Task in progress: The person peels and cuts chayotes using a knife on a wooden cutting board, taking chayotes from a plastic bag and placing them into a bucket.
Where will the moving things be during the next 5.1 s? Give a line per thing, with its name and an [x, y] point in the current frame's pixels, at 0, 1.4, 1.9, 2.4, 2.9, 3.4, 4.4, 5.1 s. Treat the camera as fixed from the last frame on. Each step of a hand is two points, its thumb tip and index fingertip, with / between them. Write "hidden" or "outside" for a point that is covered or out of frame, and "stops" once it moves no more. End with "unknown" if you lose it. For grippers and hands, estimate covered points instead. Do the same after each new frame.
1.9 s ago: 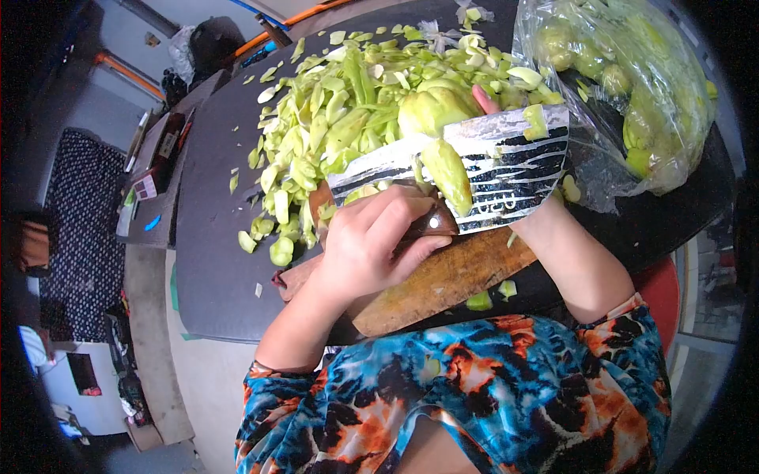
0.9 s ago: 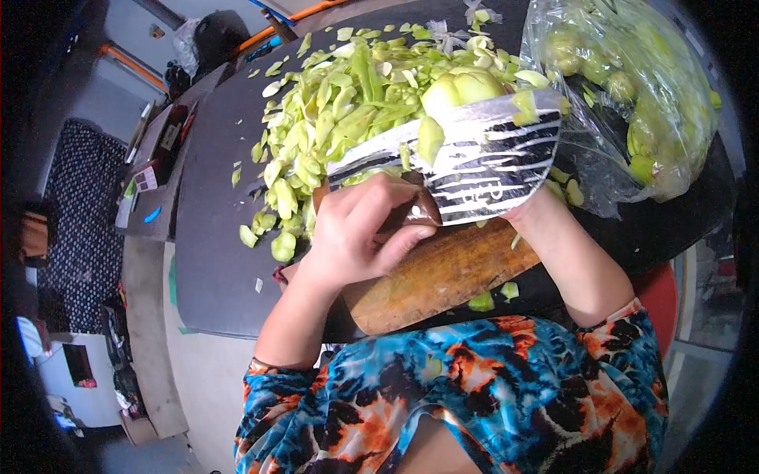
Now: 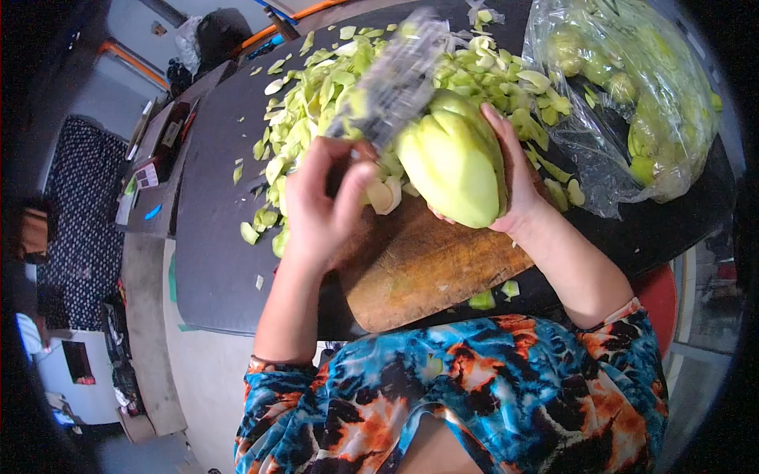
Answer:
large black and silver knife: [385, 92] [463, 190] [455, 185] [416, 154] [417, 148] [481, 221] [477, 206] [428, 150]
green chayote: [453, 159] [461, 117] [456, 113] [489, 192] [481, 156] [472, 120] [464, 118] [471, 114]
left hand: [372, 164]/[354, 154] [449, 259]/[436, 220] [443, 258]/[430, 211] [421, 215]/[400, 188] [415, 205]/[393, 180] [466, 275]/[465, 243] [464, 272]/[455, 232] [432, 218]/[407, 189]
right hand: [491, 103]/[428, 120] [474, 141]/[484, 88] [486, 134]/[470, 101] [503, 105]/[446, 108] [495, 100]/[458, 95] [507, 95]/[445, 107] [511, 101]/[440, 113] [522, 113]/[473, 104]

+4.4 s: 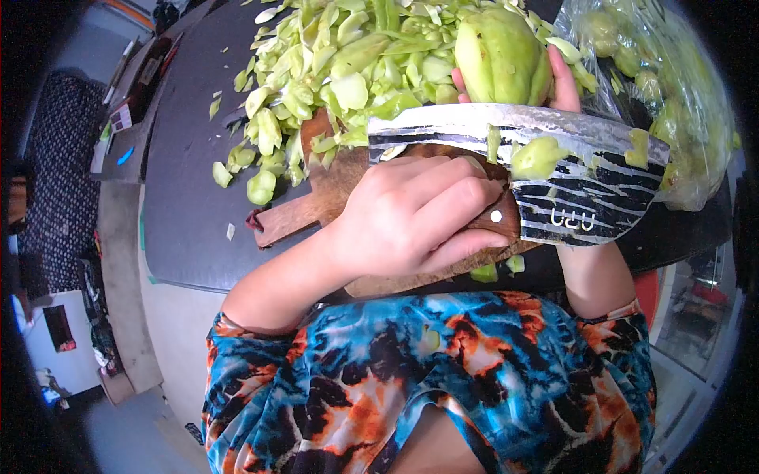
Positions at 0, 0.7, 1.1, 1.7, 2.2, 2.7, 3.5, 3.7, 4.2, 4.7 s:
large black and silver knife: [512, 168] [466, 88] [511, 178] [501, 156] [503, 159] [503, 158] [444, 71] [400, 32] [469, 119] [439, 72]
green chayote: [503, 64] [510, 62] [513, 61] [511, 58] [511, 59] [492, 60] [513, 117] [475, 101] [486, 43] [487, 149]
left hand: [484, 245]/[483, 195] [458, 174]/[432, 133] [484, 251]/[487, 208] [478, 231]/[476, 186] [478, 238]/[474, 189] [482, 238]/[476, 192] [435, 142]/[407, 112] [387, 86]/[371, 77] [456, 198]/[439, 152] [428, 149]/[398, 114]
right hand: [561, 61]/[473, 53] [567, 77]/[516, 51] [554, 54]/[490, 36] [562, 61]/[489, 42] [563, 51]/[480, 39] [544, 54]/[465, 45] [563, 65]/[500, 44] [540, 62]/[462, 52] [554, 65]/[490, 45] [539, 78]/[471, 56]

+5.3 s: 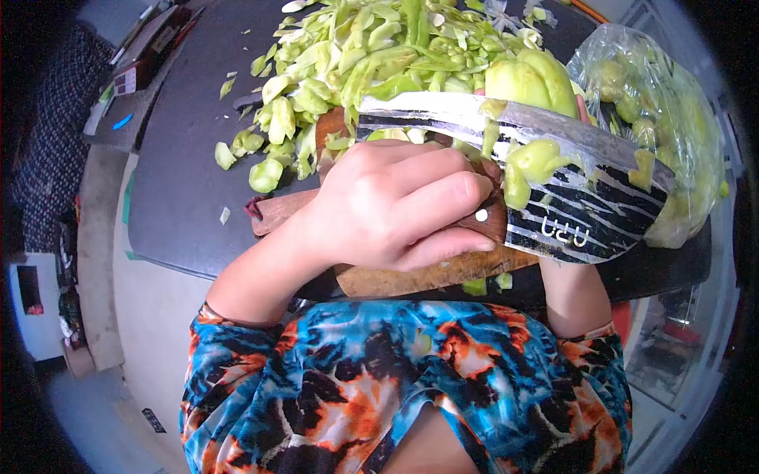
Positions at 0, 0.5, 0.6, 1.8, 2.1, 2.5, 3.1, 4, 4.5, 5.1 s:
large black and silver knife: [508, 168] [453, 55] [416, 32] [370, 22] [480, 99] [502, 156] [370, 16] [462, 58] [452, 40] [384, 24]
green chayote: [531, 90] [506, 147] [505, 147] [499, 144] [525, 171] [525, 81] [491, 153] [538, 110] [538, 93] [537, 112]
left hand: [475, 248]/[474, 189] [431, 110]/[412, 92] [396, 72]/[385, 69] [359, 45]/[356, 63] [461, 172]/[438, 128] [470, 234]/[465, 181] [359, 48]/[354, 54] [437, 120]/[414, 96] [421, 111]/[399, 87] [366, 56]/[367, 59]
right hand: [580, 102]/[510, 78] [571, 107]/[477, 95] [571, 102]/[477, 92] [572, 110]/[481, 90] [585, 113]/[523, 73] [588, 112]/[534, 76] [553, 123]/[483, 88] [592, 93]/[537, 69] [582, 88]/[535, 62] [490, 157]/[578, 70]

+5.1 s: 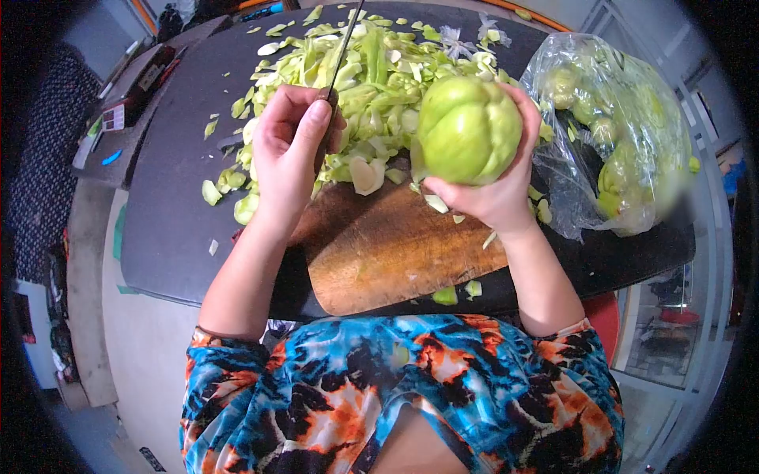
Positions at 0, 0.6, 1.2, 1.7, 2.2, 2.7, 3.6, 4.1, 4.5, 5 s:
large black and silver knife: [337, 73] [396, 83] [469, 208] [467, 199] [468, 198] [471, 206] [468, 205] [465, 188] [424, 117] [442, 155]
green chayote: [468, 130] [492, 99] [502, 112] [486, 115] [484, 115] [479, 116] [488, 114] [476, 111] [468, 176] [477, 92]
left hand: [324, 103]/[325, 104] [368, 139]/[360, 131] [438, 263]/[443, 230] [439, 259]/[436, 222] [443, 262]/[439, 221] [441, 268]/[439, 227] [441, 267]/[437, 227] [440, 258]/[432, 212] [413, 180]/[396, 157] [426, 221]/[407, 188]
right hand: [431, 174]/[503, 86] [538, 102]/[485, 82] [556, 105]/[479, 84] [539, 102]/[462, 102] [536, 104]/[461, 100] [533, 104]/[452, 100] [544, 108]/[462, 100] [539, 118]/[478, 92] [528, 127]/[456, 104] [510, 120]/[463, 103]

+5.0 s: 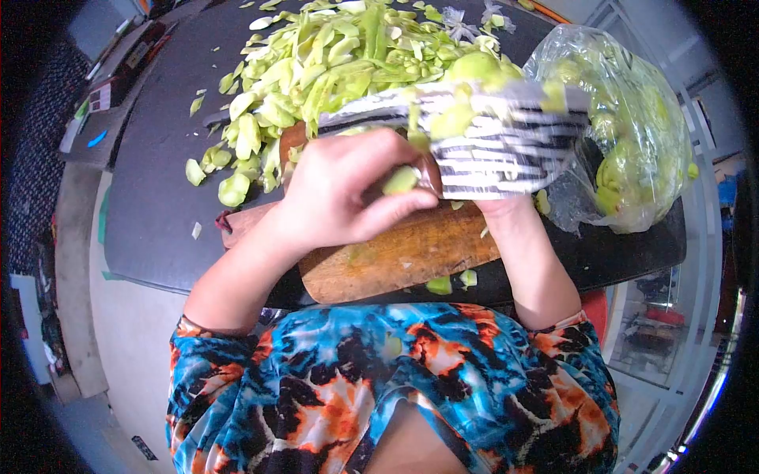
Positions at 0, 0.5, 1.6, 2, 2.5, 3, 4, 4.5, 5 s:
large black and silver knife: [448, 136] [456, 157] [449, 143] [451, 146] [446, 131] [376, 50] [427, 124] [421, 85] [337, 57]
green chayote: [484, 73] [483, 87] [490, 78] [489, 76] [484, 66] [482, 113] [469, 124] [464, 128] [465, 86]
left hand: [428, 208]/[408, 170] [429, 224]/[423, 182] [425, 214]/[410, 167] [425, 218]/[413, 170] [428, 186]/[406, 154] [357, 85]/[348, 92] [423, 173]/[404, 145] [401, 129]/[386, 124] [327, 63]/[335, 83]
right hand: [517, 106]/[468, 84] [519, 106]/[471, 81] [512, 109]/[472, 91] [522, 99]/[470, 77] [533, 108]/[476, 81] [508, 129]/[474, 75] [456, 145]/[461, 95] [457, 102]/[469, 85] [464, 94]/[489, 59]

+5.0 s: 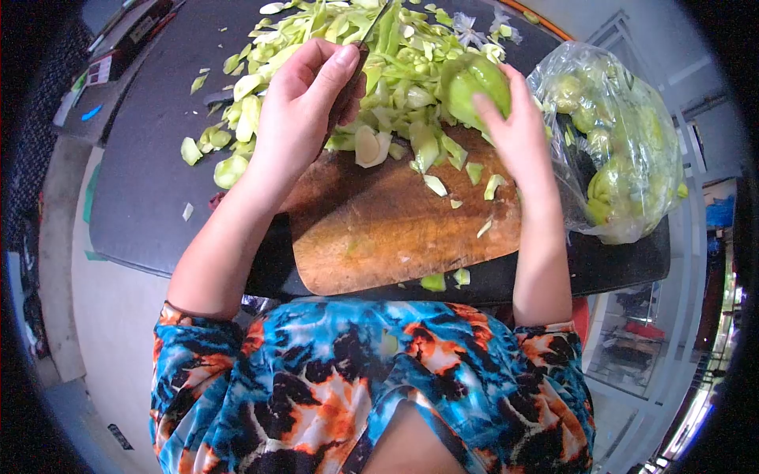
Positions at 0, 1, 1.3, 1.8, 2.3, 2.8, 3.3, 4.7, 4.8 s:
large black and silver knife: [363, 45] [345, 35] [366, 48] [332, 101] [392, 119] [448, 171] [427, 180] [439, 146] [440, 158]
green chayote: [474, 90] [448, 75] [428, 166] [408, 156] [454, 154] hidden hidden [456, 150] [455, 148]
left hand: [353, 49]/[355, 71] [337, 35]/[342, 63] [354, 38]/[359, 69] [304, 129]/[304, 144] [371, 124]/[365, 124] [415, 215]/[434, 190] [417, 230]/[431, 204] [431, 150]/[422, 151] [438, 158]/[425, 163]
right hand: [473, 97]/[500, 66] [442, 102]/[454, 49] [456, 193]/[449, 108] [412, 196]/[413, 128] [436, 175]/[479, 132] [450, 166]/[479, 131] [443, 167]/[465, 133] [451, 151]/[486, 121] [448, 151]/[488, 120]

